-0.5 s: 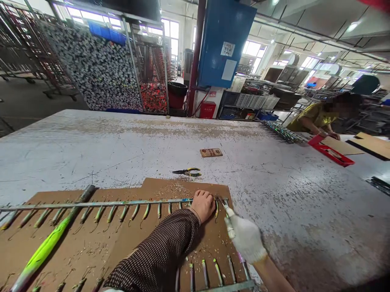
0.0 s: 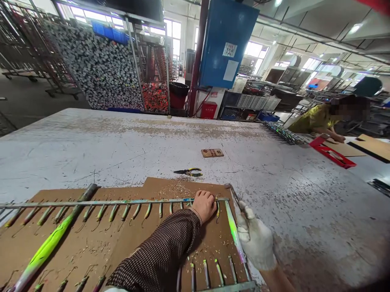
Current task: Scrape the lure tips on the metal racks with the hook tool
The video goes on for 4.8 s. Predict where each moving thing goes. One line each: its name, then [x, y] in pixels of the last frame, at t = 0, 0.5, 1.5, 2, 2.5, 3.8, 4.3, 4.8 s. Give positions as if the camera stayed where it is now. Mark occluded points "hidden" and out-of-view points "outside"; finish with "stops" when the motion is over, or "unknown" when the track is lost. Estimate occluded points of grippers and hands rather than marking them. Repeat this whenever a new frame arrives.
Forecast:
metal hook tool: [236, 200] [233, 203] [226, 210] [237, 200] [231, 205] [225, 207] [239, 202] hidden

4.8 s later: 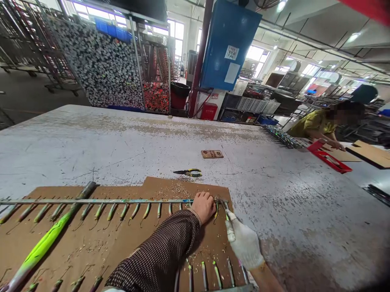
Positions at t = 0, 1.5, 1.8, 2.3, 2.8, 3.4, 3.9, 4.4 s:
metal hook tool: hidden [233, 206] [239, 203] [227, 212] [236, 207] [238, 204] [227, 209] hidden

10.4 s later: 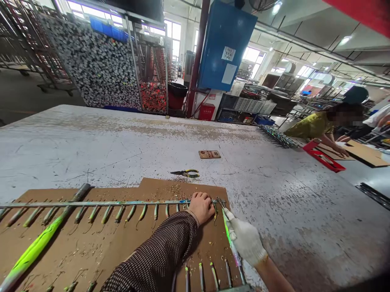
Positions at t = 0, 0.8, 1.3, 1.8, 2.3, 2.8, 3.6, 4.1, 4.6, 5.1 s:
metal hook tool: [223, 207] [232, 203] [223, 207] [231, 203] [223, 207] [231, 203] [224, 207] [229, 202] [223, 209] [230, 206]

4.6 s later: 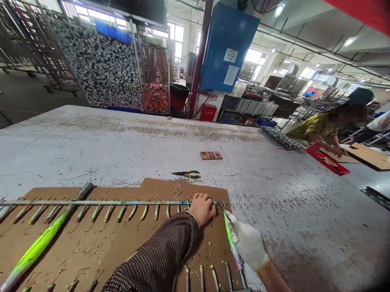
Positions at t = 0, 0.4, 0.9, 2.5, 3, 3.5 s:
metal hook tool: [224, 209] [231, 207] [223, 208] hidden [226, 207] [235, 198]

